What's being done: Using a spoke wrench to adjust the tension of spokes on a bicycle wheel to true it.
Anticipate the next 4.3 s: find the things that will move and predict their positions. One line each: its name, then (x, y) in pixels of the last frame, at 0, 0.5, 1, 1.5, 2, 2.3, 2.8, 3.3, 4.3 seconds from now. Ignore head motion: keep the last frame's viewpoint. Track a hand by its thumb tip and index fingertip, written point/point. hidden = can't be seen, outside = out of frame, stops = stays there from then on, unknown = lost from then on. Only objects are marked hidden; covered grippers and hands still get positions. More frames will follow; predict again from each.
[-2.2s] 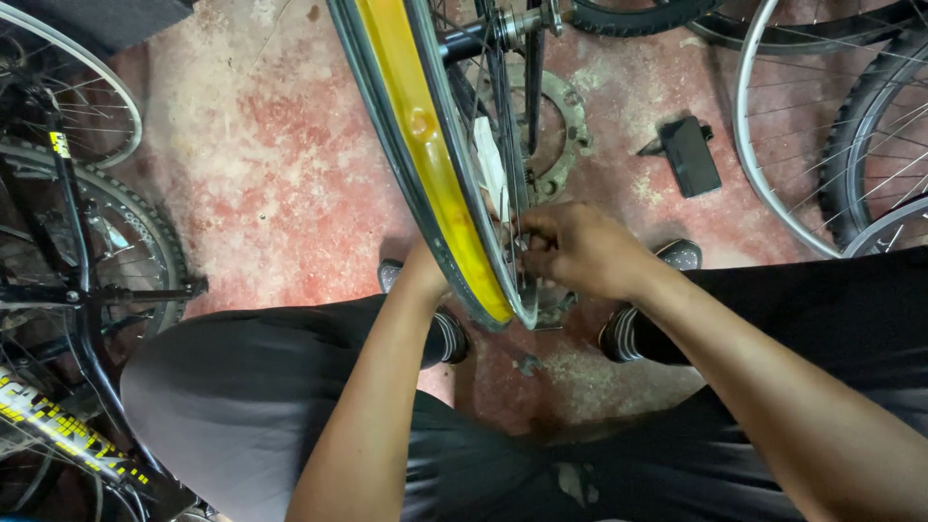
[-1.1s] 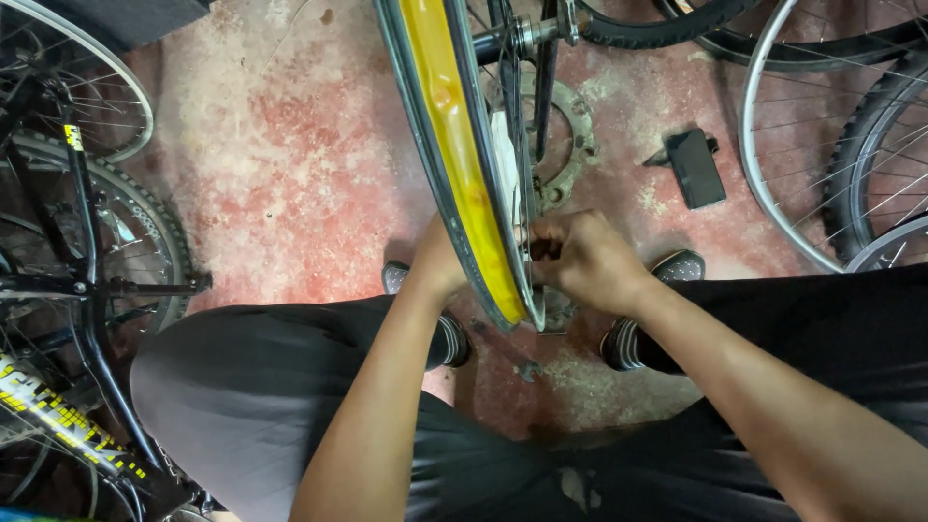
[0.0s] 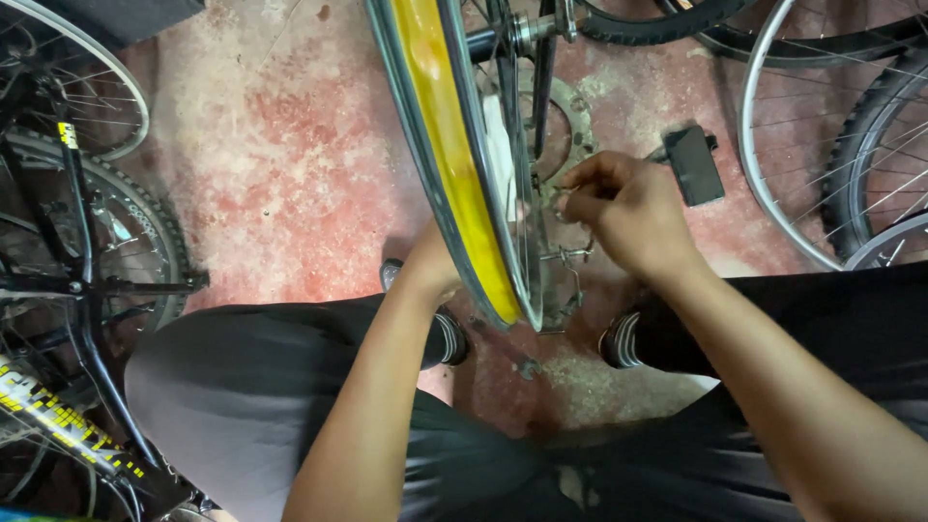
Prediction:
bicycle wheel with yellow rim tape: (464, 145) (473, 149) (456, 146) (473, 146) (504, 144) (496, 142) (474, 147) stops
small round metal spoke wrench: (560, 204) (541, 247) (535, 263) (539, 268) stops
left hand: (489, 242)/(495, 237) (489, 241)/(495, 236) (489, 243)/(495, 236) (533, 235)/(538, 224) (529, 233)/(534, 217) (530, 231)/(529, 213) (524, 226)/(525, 211) (526, 218)/(526, 209) (522, 199)/(525, 201)
right hand: (567, 207)/(560, 193) (549, 246)/(537, 235) (548, 271)/(527, 258) (551, 286)/(525, 262) (548, 292)/(532, 265) (533, 287)/(530, 266) (536, 283)/(527, 267) (531, 275)/(523, 266) (540, 276)/(531, 269)

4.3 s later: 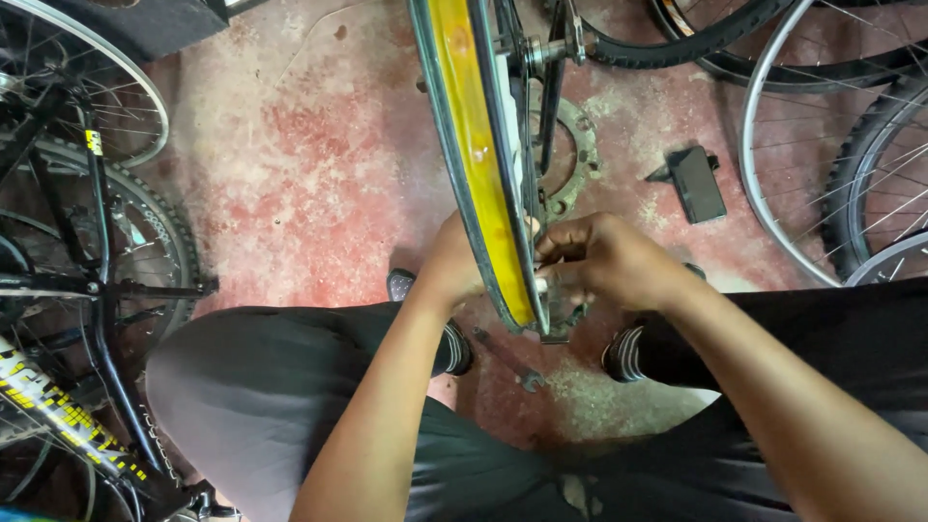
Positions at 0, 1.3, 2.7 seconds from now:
small round metal spoke wrench: (542, 276) (558, 253) (537, 273)
left hand: (529, 205)/(531, 207) (521, 229)/(523, 218) (530, 225)/(534, 208)
right hand: (544, 280)/(535, 273) (546, 251)/(547, 238) (546, 276)/(534, 263)

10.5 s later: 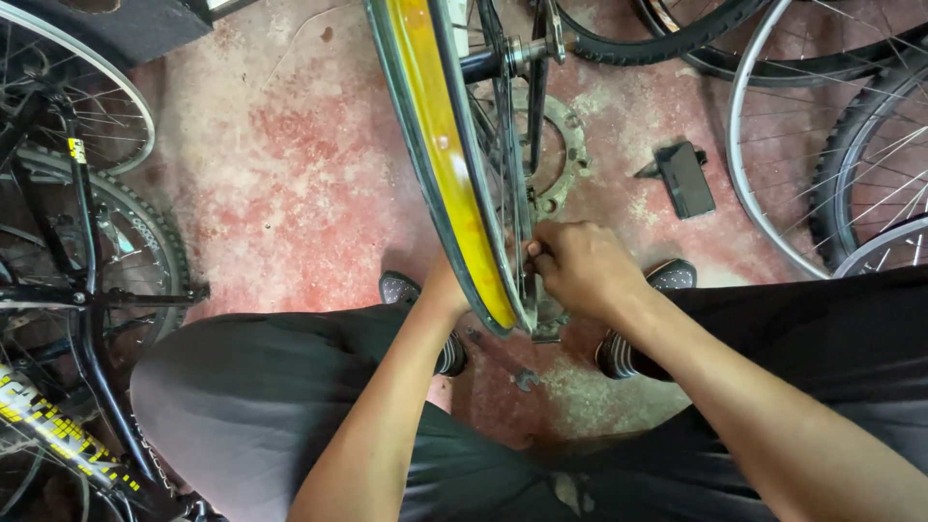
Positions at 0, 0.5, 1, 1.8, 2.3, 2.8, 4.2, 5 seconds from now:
small round metal spoke wrench: (526, 258) (542, 238) (560, 216) (532, 266) (521, 265) (521, 259) (520, 270) (513, 277)
right hand: (540, 255)/(545, 259) (535, 247)/(528, 235) (566, 211)/(562, 197) (534, 267)/(529, 254) (530, 272)/(521, 257) (525, 257)/(524, 250) (527, 262)/(515, 255) (520, 266)/(543, 280)

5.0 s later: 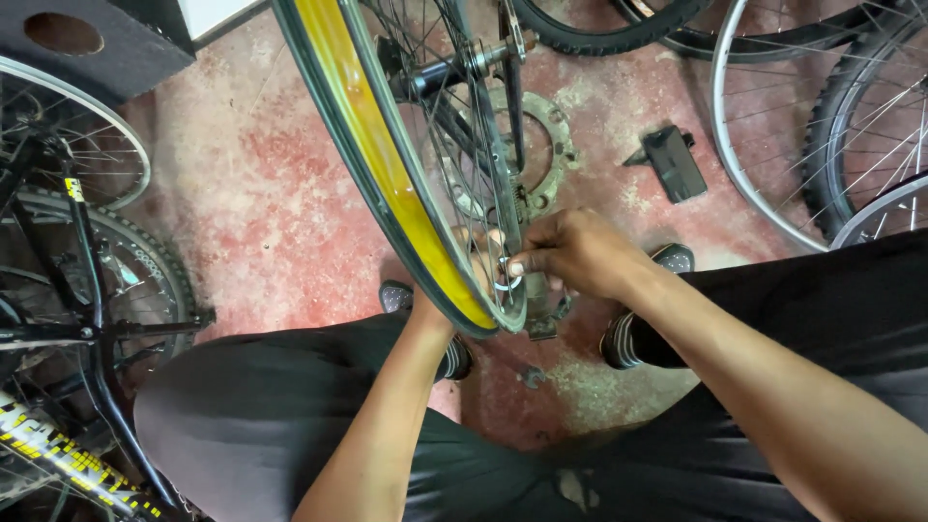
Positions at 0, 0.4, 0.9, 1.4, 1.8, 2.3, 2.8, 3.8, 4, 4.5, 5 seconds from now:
bicycle wheel with yellow rim tape: hidden hidden (464, 160) (485, 155) hidden hidden hidden hidden hidden hidden hidden
small round metal spoke wrench: (506, 274) hidden hidden hidden hidden (520, 261) (547, 216) (507, 269) stops
right hand: (511, 263)/(536, 275) (512, 253)/(506, 235) (531, 194)/(534, 265) (532, 189)/(539, 240) (520, 237)/(526, 269) (517, 265)/(516, 253) (552, 203)/(547, 197) (516, 273)/(508, 259) (514, 270)/(506, 260) (520, 273)/(531, 258) (547, 236)/(556, 227)

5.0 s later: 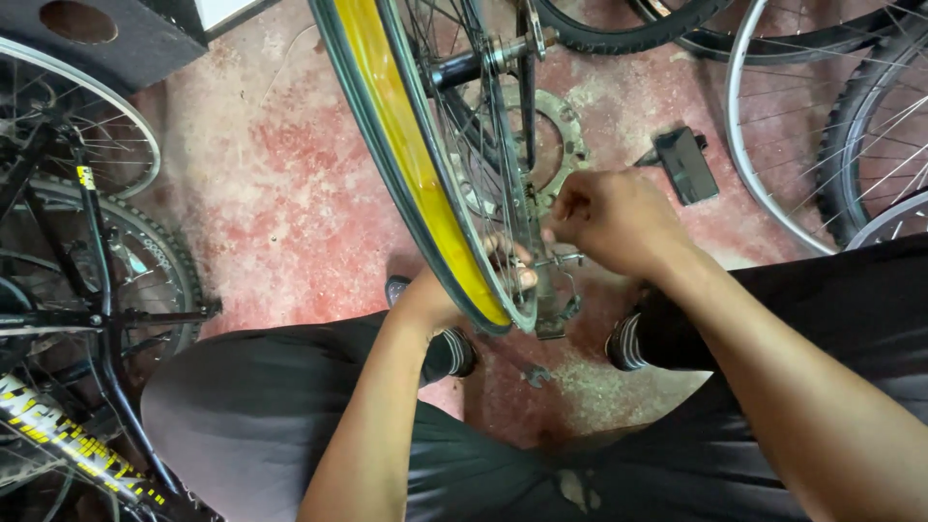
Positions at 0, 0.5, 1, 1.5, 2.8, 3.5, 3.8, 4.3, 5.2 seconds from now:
small round metal spoke wrench: (519, 266) (521, 267) (520, 254) (549, 210) (519, 268) (520, 269) (521, 270) (523, 249) (530, 246)
right hand: (556, 234)/(565, 225) (535, 244)/(530, 257) (523, 262)/(521, 250) (553, 205)/(545, 195) (523, 262)/(514, 255) (554, 230)/(559, 219) (543, 249)/(546, 247) (519, 254)/(524, 242) (539, 249)/(530, 234)

